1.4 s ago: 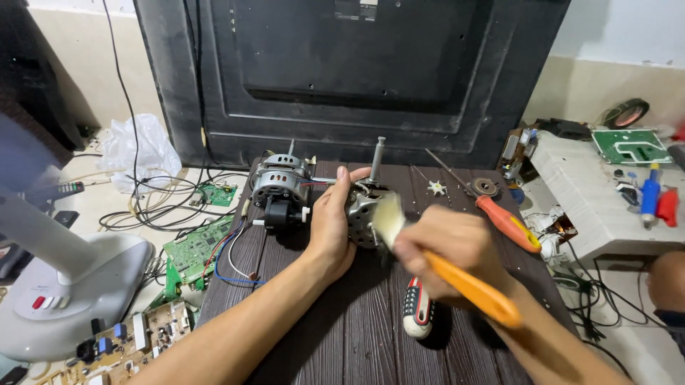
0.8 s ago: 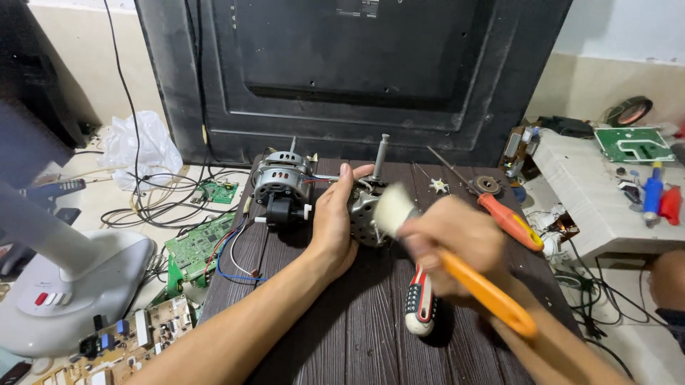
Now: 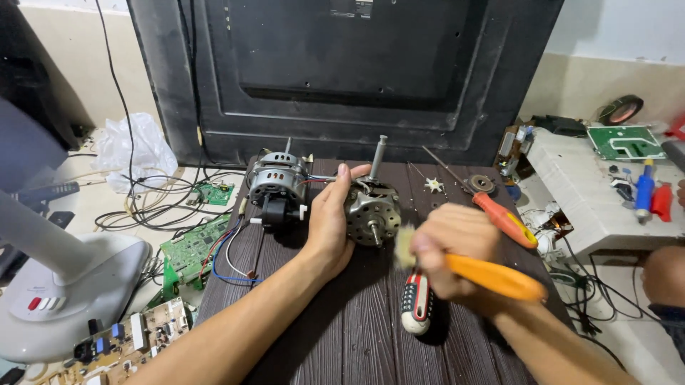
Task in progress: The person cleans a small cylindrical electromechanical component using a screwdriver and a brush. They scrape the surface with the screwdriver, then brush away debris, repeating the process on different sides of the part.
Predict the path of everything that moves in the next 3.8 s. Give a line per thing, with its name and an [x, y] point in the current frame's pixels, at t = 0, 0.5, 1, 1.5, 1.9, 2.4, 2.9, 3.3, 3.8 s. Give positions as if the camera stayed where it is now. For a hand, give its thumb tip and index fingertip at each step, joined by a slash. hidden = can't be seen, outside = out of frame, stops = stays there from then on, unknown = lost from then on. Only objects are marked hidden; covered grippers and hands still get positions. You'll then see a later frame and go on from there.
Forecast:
orange-handled paintbrush: [466, 267] [440, 270] [468, 283] [428, 280] [453, 291] [476, 266] [484, 227] [499, 212] [468, 215]
tarnished metal fan motor with side rod: [371, 215] [369, 213] [372, 214] [373, 214] [379, 221] [385, 224] [370, 220] [372, 223] [375, 231]
left hand: [345, 164]/[368, 169] [346, 165]/[367, 169] [347, 167]/[373, 169] [354, 169]/[377, 173] [363, 173]/[381, 176] [397, 197]/[402, 191] [356, 181]/[375, 181] [383, 192]/[385, 189] [383, 198]/[394, 197]
right hand: [417, 238]/[422, 258] [402, 246]/[396, 249] [421, 253]/[417, 263] [399, 261]/[406, 271] [404, 255]/[421, 273] [437, 237]/[426, 243] [444, 203]/[431, 216] [455, 179]/[442, 195] [433, 191]/[422, 217]

